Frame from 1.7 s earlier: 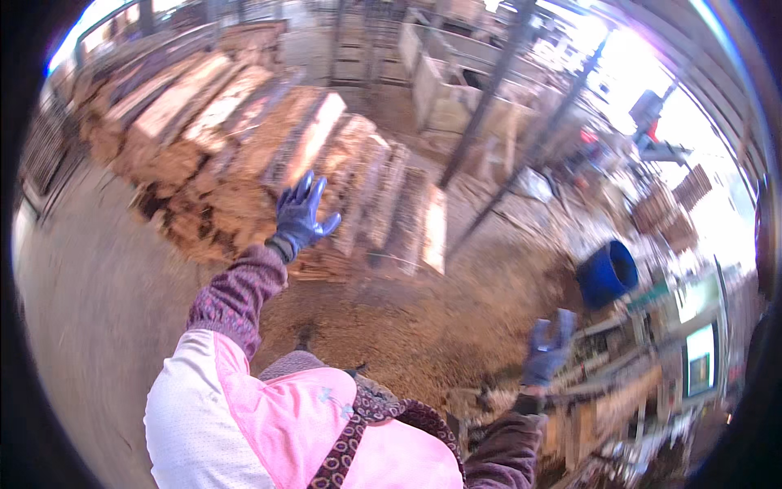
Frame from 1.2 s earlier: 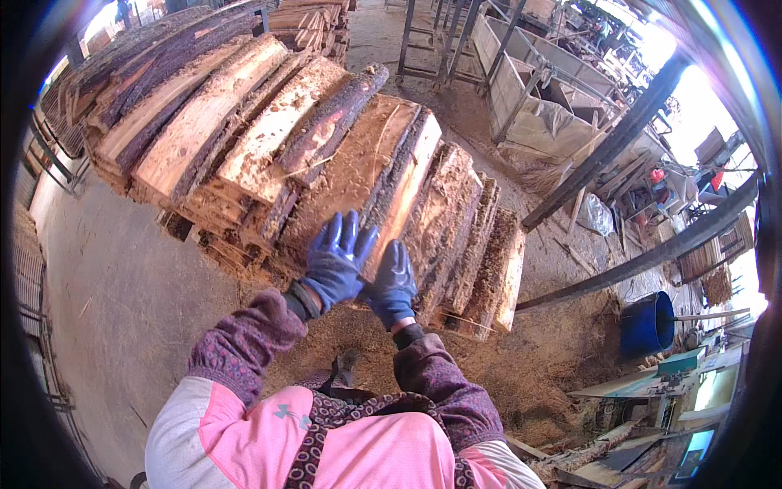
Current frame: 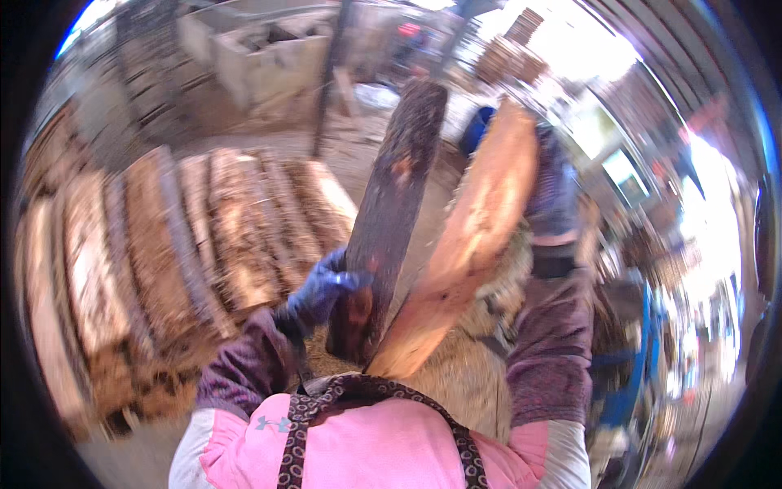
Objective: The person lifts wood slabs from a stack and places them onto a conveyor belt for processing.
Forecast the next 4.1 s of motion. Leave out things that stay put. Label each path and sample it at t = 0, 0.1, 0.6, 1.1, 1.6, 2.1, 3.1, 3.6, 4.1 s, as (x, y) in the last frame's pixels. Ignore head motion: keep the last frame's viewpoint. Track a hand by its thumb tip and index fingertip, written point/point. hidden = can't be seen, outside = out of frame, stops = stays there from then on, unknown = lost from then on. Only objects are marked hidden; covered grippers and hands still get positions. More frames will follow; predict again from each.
narrow dark bark slab: (389, 220) (428, 251) (512, 332) (509, 480) hidden hidden hidden hidden hidden
light orange wood slab: (464, 238) (479, 277) (539, 401) outside (548, 480) (624, 346) hidden hidden hidden
thick brown slab bundle: (165, 238) (165, 238) (165, 238) (165, 238) (165, 238) (165, 238) (165, 238) (157, 263) (182, 238)
left hand: (362, 274)/(366, 260) (403, 313)/(408, 298) (474, 380)/(478, 369) (487, 475)/(485, 471) (475, 441)/(467, 431) (328, 402)/(324, 406) (196, 378)/(167, 370) (198, 364)/(174, 362) (233, 342)/(208, 321)
right hand: (543, 141)/(528, 122) (501, 256)/(494, 242) (500, 400)/(489, 395) outside outside (610, 339)/(613, 329) (245, 351)/(241, 310) (221, 344)/(210, 285) (227, 251)/(232, 251)

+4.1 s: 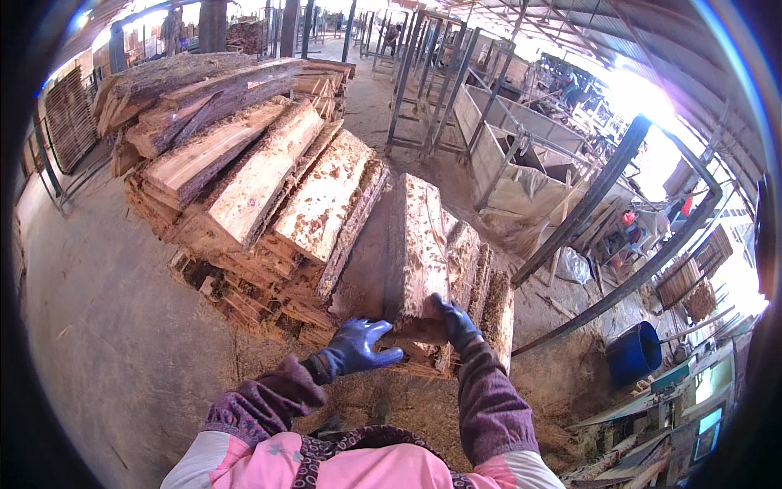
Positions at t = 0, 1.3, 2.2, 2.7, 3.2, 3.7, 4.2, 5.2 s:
thick brown slab bundle: (409, 257) (649, 473) hidden hidden hidden hidden hidden hidden
wide pale bark-edged slab: hidden (471, 327) (379, 265) (420, 328) (564, 437) outside (656, 473) hidden
dark slab with orange stripe: hidden hidden hidden (398, 341) (499, 418) (570, 456) (594, 436) (644, 468)
left hand: (395, 352)/(386, 323) (542, 476)/(545, 468) (335, 320)/(338, 320) (406, 320)/(433, 319) (519, 434)/(523, 408) (571, 480)/(582, 464) (591, 479)/(607, 460) (425, 385)/(425, 367)
right hand: (436, 297)/(433, 300) outside (375, 326)/(363, 330) (448, 413)/(424, 411) (517, 457)/(513, 452) outside outside/(639, 485) outside

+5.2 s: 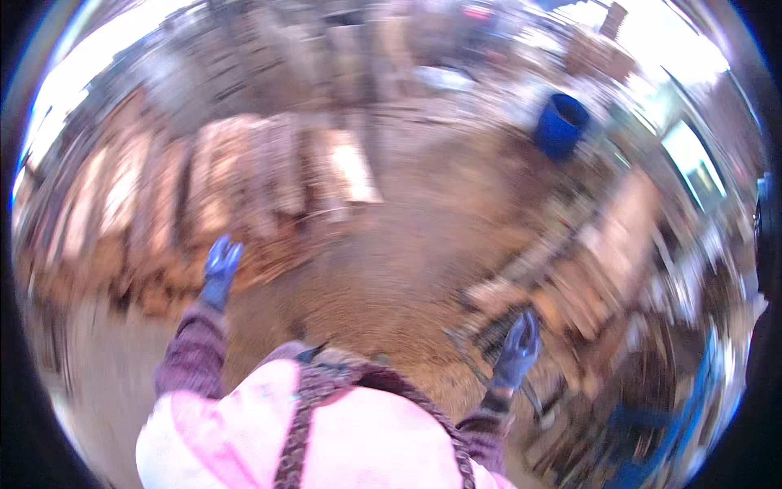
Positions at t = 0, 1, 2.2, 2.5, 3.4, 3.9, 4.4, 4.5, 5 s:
sawdust-covered bark slab: (226, 177) (224, 174) (626, 290) (646, 218) hidden hidden hidden hidden hidden
wide tan bark-edged slab: hidden hidden (196, 176) (196, 176) (194, 178) (179, 171) (163, 197) (182, 200) (352, 284)
dark slab with orange face: hidden hidden hidden hidden hidden hidden (249, 238) (258, 238) (406, 258)
left hand: (243, 254)/(233, 240) (193, 205)/(196, 197) (512, 323)/(554, 267) (381, 257)/(392, 245) (193, 273)/(201, 275) (192, 277)/(193, 272) (250, 204)/(271, 195) (263, 192)/(291, 186) (386, 225)/(411, 216)
right hand: (520, 325)/(533, 317) (245, 203)/(245, 201) (640, 327)/(634, 301) (640, 242)/(647, 245) (249, 225)/(242, 236) (246, 195)/(255, 194) (280, 313)/(285, 280) (316, 297)/(321, 273) (429, 315)/(431, 305)

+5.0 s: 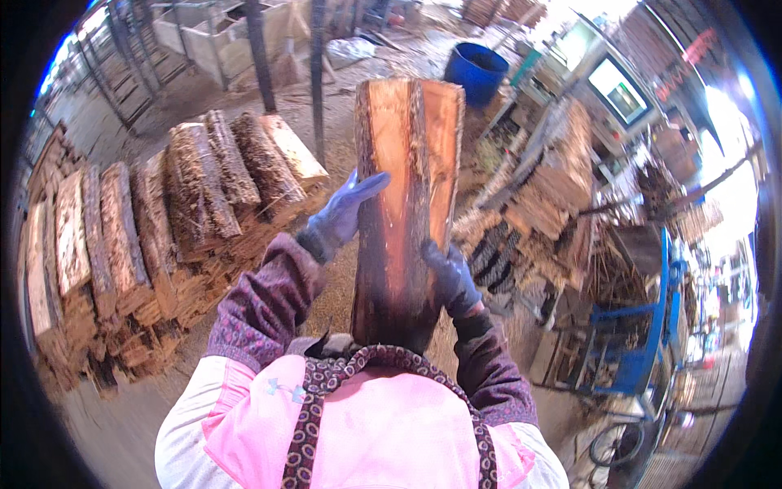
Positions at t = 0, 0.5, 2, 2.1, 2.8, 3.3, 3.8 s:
wide tan bark-edged slab: (437, 202) (595, 210) (626, 137) (626, 137) hidden hidden hidden
dark slab with orange face: (391, 208) (402, 194) (597, 261) (580, 224) hidden hidden hidden
rough bark-covered slab: hidden hidden hidden hidden (188, 193) (195, 186) (239, 191)
left hand: (381, 175)/(394, 164) (408, 179)/(407, 163) (396, 262)/(405, 242) (351, 262)/(353, 241) (179, 297)/(174, 301) (180, 297)/(185, 296) (197, 266)/(206, 266)
right hand: (429, 252)/(425, 244) (609, 243)/(604, 232) (599, 271)/(602, 269) (593, 242)/(599, 241) (255, 252)/(255, 224) (235, 232)/(243, 224) (289, 229)/(289, 227)

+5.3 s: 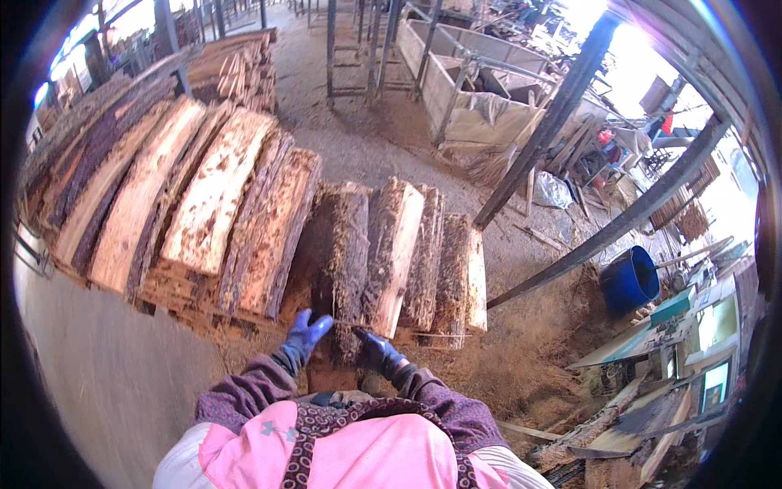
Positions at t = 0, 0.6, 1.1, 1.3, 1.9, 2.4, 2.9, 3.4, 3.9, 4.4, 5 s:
rough bark-covered slab: (342, 269) (355, 261) (384, 299) (382, 296) (445, 425) outside outside hidden hidden hidden hidden
orange slab with bark edge: (305, 275) (305, 275) (333, 309) (320, 306) (334, 327) (362, 462) (409, 469) outside outside outside outside
left hand: (328, 320)/(309, 309) (371, 334)/(346, 314) (329, 348)/(331, 349) (308, 338)/(303, 346) (324, 352)/(342, 363) (336, 450)/(345, 466) (392, 472)/(387, 478) outside outside outside outside/(537, 487)
right hand: (356, 361)/(352, 330) (370, 336)/(360, 323) (421, 360)/(414, 362) (406, 360)/(400, 362) (412, 484)/(408, 476) outside outside unknown

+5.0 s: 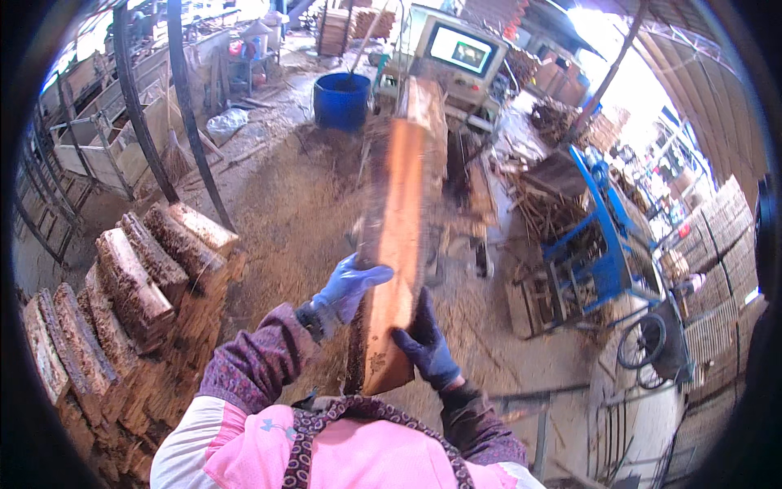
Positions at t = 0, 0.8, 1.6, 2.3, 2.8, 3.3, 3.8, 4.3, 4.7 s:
orange slab with bark edge: (393, 251) (400, 126) hidden hidden hidden hidden hidden hidden hidden
thick sawdust-covered slab: (134, 279) (134, 279) (134, 309) (284, 217) (463, 113) hidden hidden hidden hidden
pale-edged slab bundle: hidden hidden hidden (131, 311) (131, 311) (131, 311) (131, 318) (131, 307) (193, 284)
left hand: (384, 265)/(386, 253) (163, 364)/(155, 367) (107, 325)/(106, 319) (220, 225)/(232, 216) (334, 220)/(334, 196) (169, 364)/(174, 366) (139, 374)/(134, 375) (135, 318)/(151, 308) (193, 288)/(193, 279)
right hand: (397, 326)/(425, 289) (265, 258)/(261, 243) (153, 320)/(154, 328) (282, 305)/(303, 267) (487, 107)/(476, 109) (291, 250)/(278, 229) (184, 349)/(190, 366) (200, 349)/(198, 358) (224, 290)/(222, 288)

